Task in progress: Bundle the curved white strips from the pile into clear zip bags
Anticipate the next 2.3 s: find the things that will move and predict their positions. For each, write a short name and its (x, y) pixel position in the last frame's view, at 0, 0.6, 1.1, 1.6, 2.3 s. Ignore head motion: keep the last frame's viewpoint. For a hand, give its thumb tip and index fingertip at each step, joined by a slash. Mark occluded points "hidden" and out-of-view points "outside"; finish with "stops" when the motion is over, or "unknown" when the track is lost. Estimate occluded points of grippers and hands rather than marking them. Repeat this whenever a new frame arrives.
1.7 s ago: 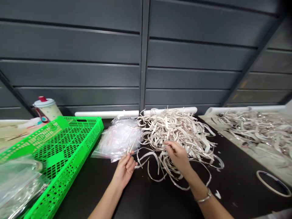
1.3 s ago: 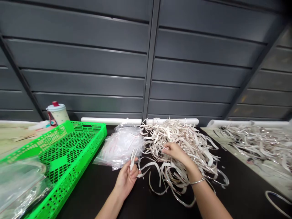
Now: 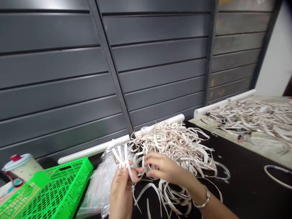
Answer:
bundle of curved white strips: (125, 162) (123, 163) (126, 162) (145, 170) (148, 176)
left hand: (128, 168)/(132, 164) (133, 171)/(131, 162) (137, 171)/(136, 161) (152, 185)/(157, 177) (150, 180)/(157, 176)
right hand: (147, 169)/(145, 167) (163, 162)/(156, 164) (156, 172)/(156, 179) (154, 181)/(153, 192) (145, 167)/(147, 167)

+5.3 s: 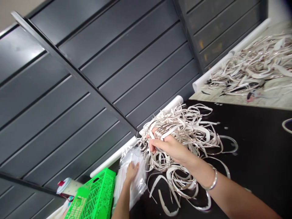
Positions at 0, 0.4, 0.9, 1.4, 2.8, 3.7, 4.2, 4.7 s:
bundle of curved white strips: (161, 132) (160, 136) (157, 142) (152, 160) (151, 168) (157, 183) hidden hidden
clear zip bag: hidden (134, 172) (130, 177) (123, 182) (136, 204) (131, 204) (154, 193) (158, 206)
right hand: (152, 144)/(154, 149) (150, 149)/(152, 153) (145, 151)/(143, 150) (135, 178)/(136, 174) (139, 196)/(142, 196) (132, 198)/(131, 202) unknown

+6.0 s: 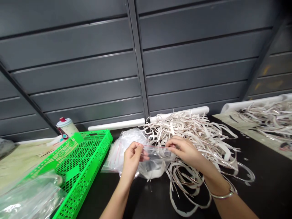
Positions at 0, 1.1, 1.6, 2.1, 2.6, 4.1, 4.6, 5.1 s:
bundle of curved white strips: (154, 167) (155, 173) (28, 196) (27, 216) hidden hidden hidden hidden
clear zip bag: (155, 161) (155, 162) outside (54, 185) stops
left hand: (143, 143)/(141, 149) (141, 157)/(142, 161) outside outside (154, 185)/(161, 181) (181, 196)/(189, 197) (182, 196)/(190, 197) (180, 188)/(187, 189)

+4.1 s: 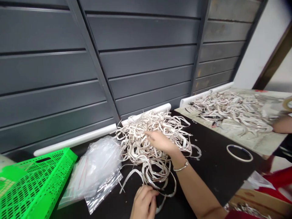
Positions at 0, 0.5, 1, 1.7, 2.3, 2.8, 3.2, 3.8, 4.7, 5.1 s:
bundle of curved white strips: hidden hidden hidden hidden hidden (142, 153) (120, 165) (111, 164) (121, 161) (122, 161)
left hand: (153, 197)/(159, 196) (153, 198)/(160, 196) (150, 191)/(156, 189) (116, 168)/(119, 169) (111, 169)/(116, 169) (125, 156)/(135, 153) (113, 153)/(111, 153) (108, 154)/(108, 154) (120, 153)/(123, 147) (115, 155)/(121, 149)
right hand: (150, 138)/(144, 132) (159, 137)/(155, 134) (152, 135)/(145, 126) (149, 140)/(145, 143) (154, 137)/(146, 129) (145, 139)/(136, 136) (136, 153)/(132, 155) (150, 134)/(149, 132) (140, 147)/(140, 147) (132, 164)/(131, 164)

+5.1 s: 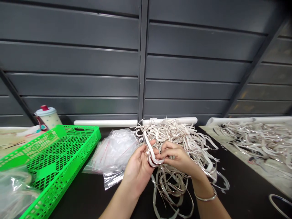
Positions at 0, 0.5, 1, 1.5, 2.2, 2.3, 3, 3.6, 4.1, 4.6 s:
bundle of curved white strips: (152, 154) (127, 137) (135, 137) (150, 146) (131, 137) (131, 137) (139, 138) (142, 140) (146, 142) (127, 137)
left hand: (147, 146)/(154, 142) (134, 140)/(138, 138) (142, 141)/(146, 140) (147, 143)/(156, 147) (139, 140)/(144, 141) (137, 139)/(143, 141) (143, 142)/(147, 136) (150, 146)/(151, 144) (155, 149)/(154, 145) (140, 143)/(142, 145)
right hand: (159, 160)/(157, 160) (175, 142)/(173, 142) (166, 146)/(172, 151) (159, 166)/(160, 172) (172, 141)/(168, 141) (169, 144)/(166, 147) (174, 138)/(174, 142) (162, 149)/(163, 146) (157, 151)/(156, 154) (156, 149)/(156, 152)

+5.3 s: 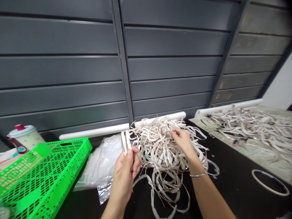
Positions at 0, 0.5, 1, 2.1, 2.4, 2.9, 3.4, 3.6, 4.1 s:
bundle of curved white strips: (126, 145) (131, 157) (150, 152) (140, 158) (141, 159) (136, 164) (151, 160) (160, 156) (198, 145)
left hand: (132, 148)/(139, 151) (132, 145)/(135, 147) (155, 160)/(160, 166) (136, 150)/(138, 142) (137, 147)/(139, 144) (129, 147)/(135, 149) (156, 156)/(159, 164) (148, 153)/(153, 152) (119, 159)/(119, 158)
right hand: (170, 131)/(169, 133) (169, 142)/(167, 141) (153, 169)/(156, 165) (142, 166)/(139, 149) (144, 167)/(142, 162) (142, 177)/(151, 180) (145, 197)/(147, 195) (150, 184)/(156, 186) (180, 155)/(181, 166)

